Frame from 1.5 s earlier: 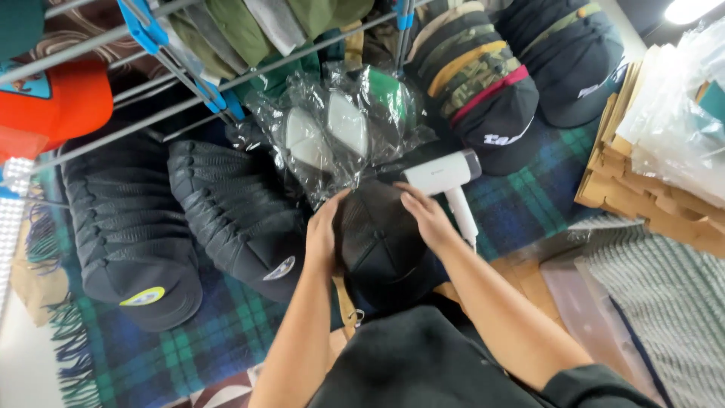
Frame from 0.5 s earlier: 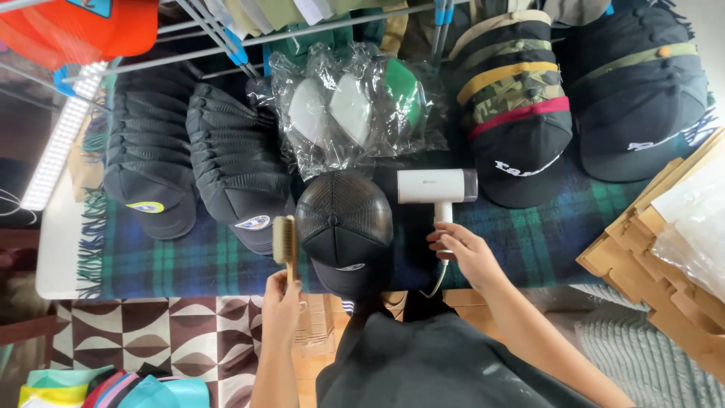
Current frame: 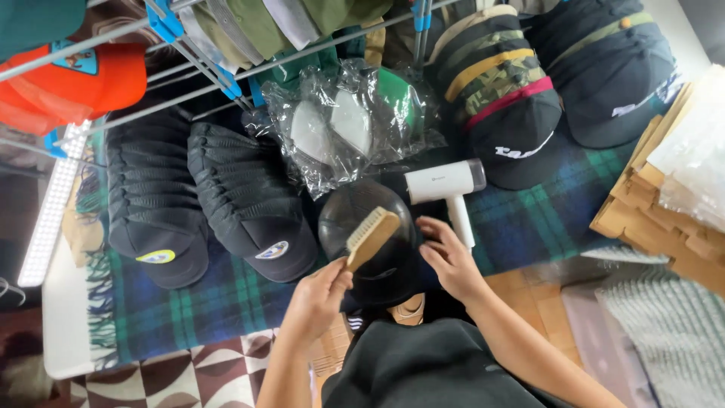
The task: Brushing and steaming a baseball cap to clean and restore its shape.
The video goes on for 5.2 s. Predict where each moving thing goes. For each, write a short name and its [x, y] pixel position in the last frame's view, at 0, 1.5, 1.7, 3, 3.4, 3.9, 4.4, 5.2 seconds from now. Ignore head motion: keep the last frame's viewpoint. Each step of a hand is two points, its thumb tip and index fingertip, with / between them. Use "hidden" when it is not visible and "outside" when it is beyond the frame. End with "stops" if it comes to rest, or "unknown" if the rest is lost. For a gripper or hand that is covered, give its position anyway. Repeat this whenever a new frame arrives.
black mesh baseball cap: [368, 244] [376, 239] [370, 240] [373, 237] [381, 226] [384, 229] [377, 235] [388, 236]
wooden bristle brush: [366, 243] [306, 228] [293, 247] [305, 284] [281, 243] [303, 215] [318, 254] [347, 170]
left hand: [345, 276]/[348, 263] [317, 266]/[313, 242] [311, 273]/[304, 258] [337, 288]/[322, 276] [316, 263]/[300, 246] [320, 250]/[308, 233] [334, 285]/[322, 271] [359, 210]/[356, 208]
right hand: [421, 248]/[417, 223] [390, 215]/[388, 189] [382, 202]/[374, 185] [358, 194]/[343, 181] [401, 195]/[392, 174] [424, 210]/[415, 186] [409, 208]/[401, 177] [413, 244]/[423, 209]

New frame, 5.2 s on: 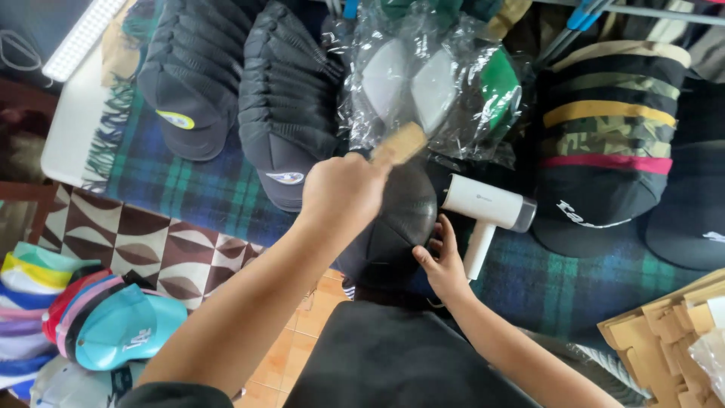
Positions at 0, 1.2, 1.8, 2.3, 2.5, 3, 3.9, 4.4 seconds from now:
black mesh baseball cap: [397, 221] [387, 217] [387, 183] [383, 215] [386, 214] [395, 219] [406, 205] [405, 204]
wooden bristle brush: [397, 148] [398, 141] [404, 146] [408, 149] [346, 156] [339, 176] [375, 286] [361, 263]
left hand: [384, 191]/[383, 186] [379, 175]/[374, 171] [459, 249]/[463, 245] [384, 152]/[394, 148] [320, 184]/[333, 169] [320, 205]/[324, 188] [376, 318]/[363, 299] [382, 296]/[365, 281]
right hand: [416, 244]/[446, 215] [410, 256]/[414, 260] [411, 260]/[412, 261] [412, 261]/[414, 257] [415, 261]/[415, 257] [416, 263]/[414, 266] [421, 259]/[421, 261] [420, 257]/[423, 266]

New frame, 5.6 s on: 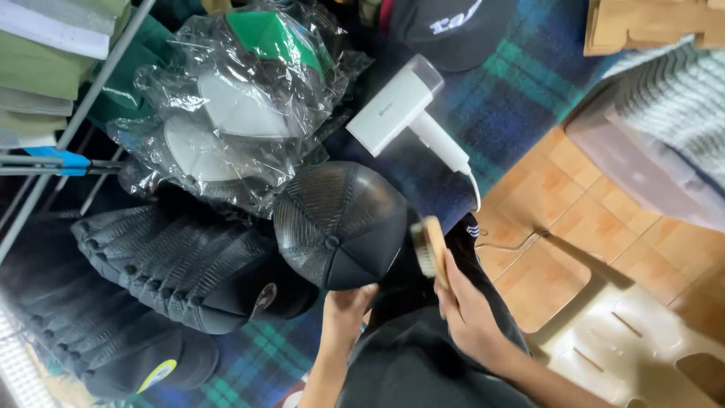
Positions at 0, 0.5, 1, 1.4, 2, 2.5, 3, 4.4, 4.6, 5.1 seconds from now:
black mesh baseball cap: [343, 227] [348, 230] [351, 217] [351, 213] [358, 234] [354, 221] [351, 229] [346, 238] [350, 235] [345, 243]
wooden bristle brush: [432, 252] [449, 286] [357, 272] [331, 308] [265, 198] [412, 219] [434, 259] [499, 125] stops
white handheld steamer: [400, 110] [400, 110] [400, 110] [400, 110] [400, 110] [400, 110] [400, 110] [422, 132] [438, 150] [445, 153]
left hand: [376, 288]/[364, 299] [368, 281]/[377, 270] [366, 286]/[366, 295] [365, 280]/[368, 282] [366, 278]/[368, 270] [368, 279]/[366, 266] [369, 282]/[370, 270] [329, 277]/[296, 266] [328, 257]/[298, 244] [332, 259]/[289, 245]
right hand: [442, 288]/[444, 247] [448, 325]/[457, 288] [399, 301]/[375, 281] [400, 293]/[349, 288] [323, 211]/[312, 210] [431, 252]/[432, 214] [450, 281]/[452, 247] [473, 175]/[460, 131] [481, 192]/[473, 152] [482, 199]/[480, 157]

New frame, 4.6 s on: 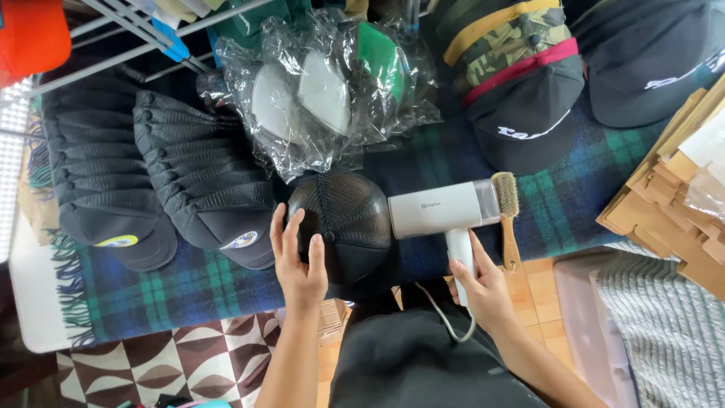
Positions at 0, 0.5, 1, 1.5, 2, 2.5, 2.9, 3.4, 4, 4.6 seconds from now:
black mesh baseball cap: [342, 230] [335, 234] [319, 238] [326, 244] [333, 237] [337, 231] [342, 240] [319, 226] [317, 239] [320, 243]
white handheld steamer: [446, 212] [448, 218] [439, 219] [368, 185] [371, 127] [421, 147] [318, 153] [258, 220] [251, 158] [239, 172]
left hand: [315, 235]/[301, 211] [318, 238]/[294, 207] [310, 249]/[283, 211] [325, 252]/[285, 207] [330, 254]/[287, 208] [333, 251]/[286, 208] [330, 246]/[284, 210] [269, 270]/[266, 240] [229, 207]/[238, 177] [217, 229]/[234, 197]
right hand: [456, 263]/[470, 231] [454, 269]/[473, 237] [447, 291]/[476, 244] [409, 247]/[400, 190] [411, 166]/[409, 109] [457, 191]/[452, 147] [379, 209]/[352, 148] [295, 308]/[289, 262] [310, 234]/[334, 170] [322, 213]/[327, 170]

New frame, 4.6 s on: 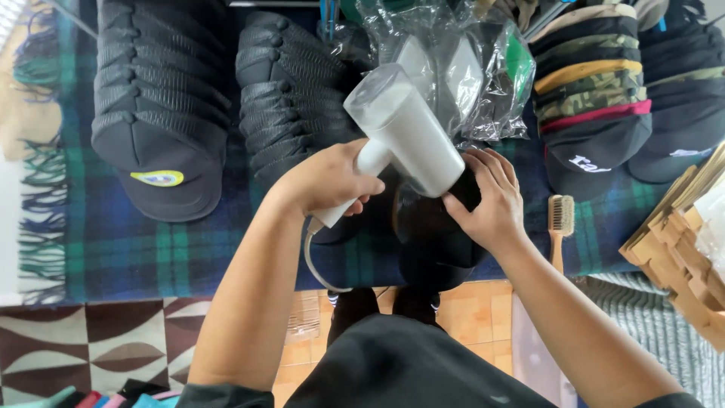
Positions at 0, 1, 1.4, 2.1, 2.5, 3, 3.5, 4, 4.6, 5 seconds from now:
black mesh baseball cap: [436, 227] [451, 243] [480, 214] [449, 251] [439, 240] [456, 244] [457, 233] [454, 234] stops
white handheld steamer: [402, 134] [378, 227] [460, 131] [388, 219] [359, 288] [426, 315] [428, 308] [439, 308] [402, 310] [438, 308]
left hand: [377, 187]/[375, 159] [396, 282]/[387, 274] [467, 205]/[433, 171] [394, 286]/[371, 233] [403, 332]/[380, 293] [475, 327]/[457, 317] [478, 317]/[450, 302] [487, 318]/[457, 304] [459, 322]/[414, 314] [484, 322]/[466, 312]
right hand: [440, 197]/[461, 156] [439, 174]/[418, 162] [452, 147]/[444, 140] [451, 183]/[433, 169] [452, 176]/[430, 170] [436, 206]/[413, 190] [442, 200]/[412, 182] [441, 202]/[411, 183] [443, 196]/[414, 179] [439, 195]/[410, 179]

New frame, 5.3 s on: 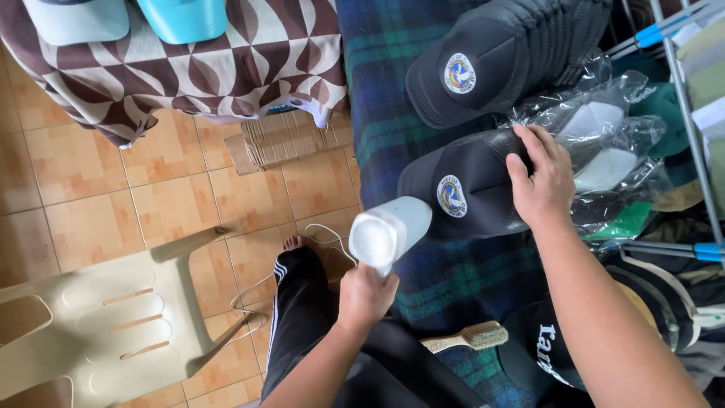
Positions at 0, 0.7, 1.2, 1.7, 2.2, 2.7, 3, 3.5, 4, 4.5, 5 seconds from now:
black mesh baseball cap: [467, 187] [477, 194] [490, 184] [524, 137] [535, 175] [543, 178] [526, 175] [524, 175] [519, 172] [521, 174] [513, 185]
white handheld steamer: [389, 232] [405, 144] [413, 140] [506, 218] [483, 247] [471, 249] [471, 287] [431, 284] [455, 292] [494, 285] [488, 267]
left hand: [391, 277]/[377, 276] [403, 197]/[397, 191] [408, 189]/[396, 196] [459, 227]/[482, 175] [499, 145]/[514, 139] [506, 155]/[525, 149] [499, 161]/[520, 155] [492, 167]/[526, 153] [486, 173]/[520, 157] [487, 170]/[516, 154] [484, 157]/[497, 128]
right hand: [510, 156]/[516, 126] [517, 157]/[523, 135] [525, 156]/[530, 138] [442, 226]/[458, 216] [459, 281]/[465, 281] [441, 275]/[447, 275] [439, 279]/[425, 276] [408, 269]/[402, 262] [432, 281]/[416, 271] [477, 279]/[467, 274] [470, 267]/[456, 272]

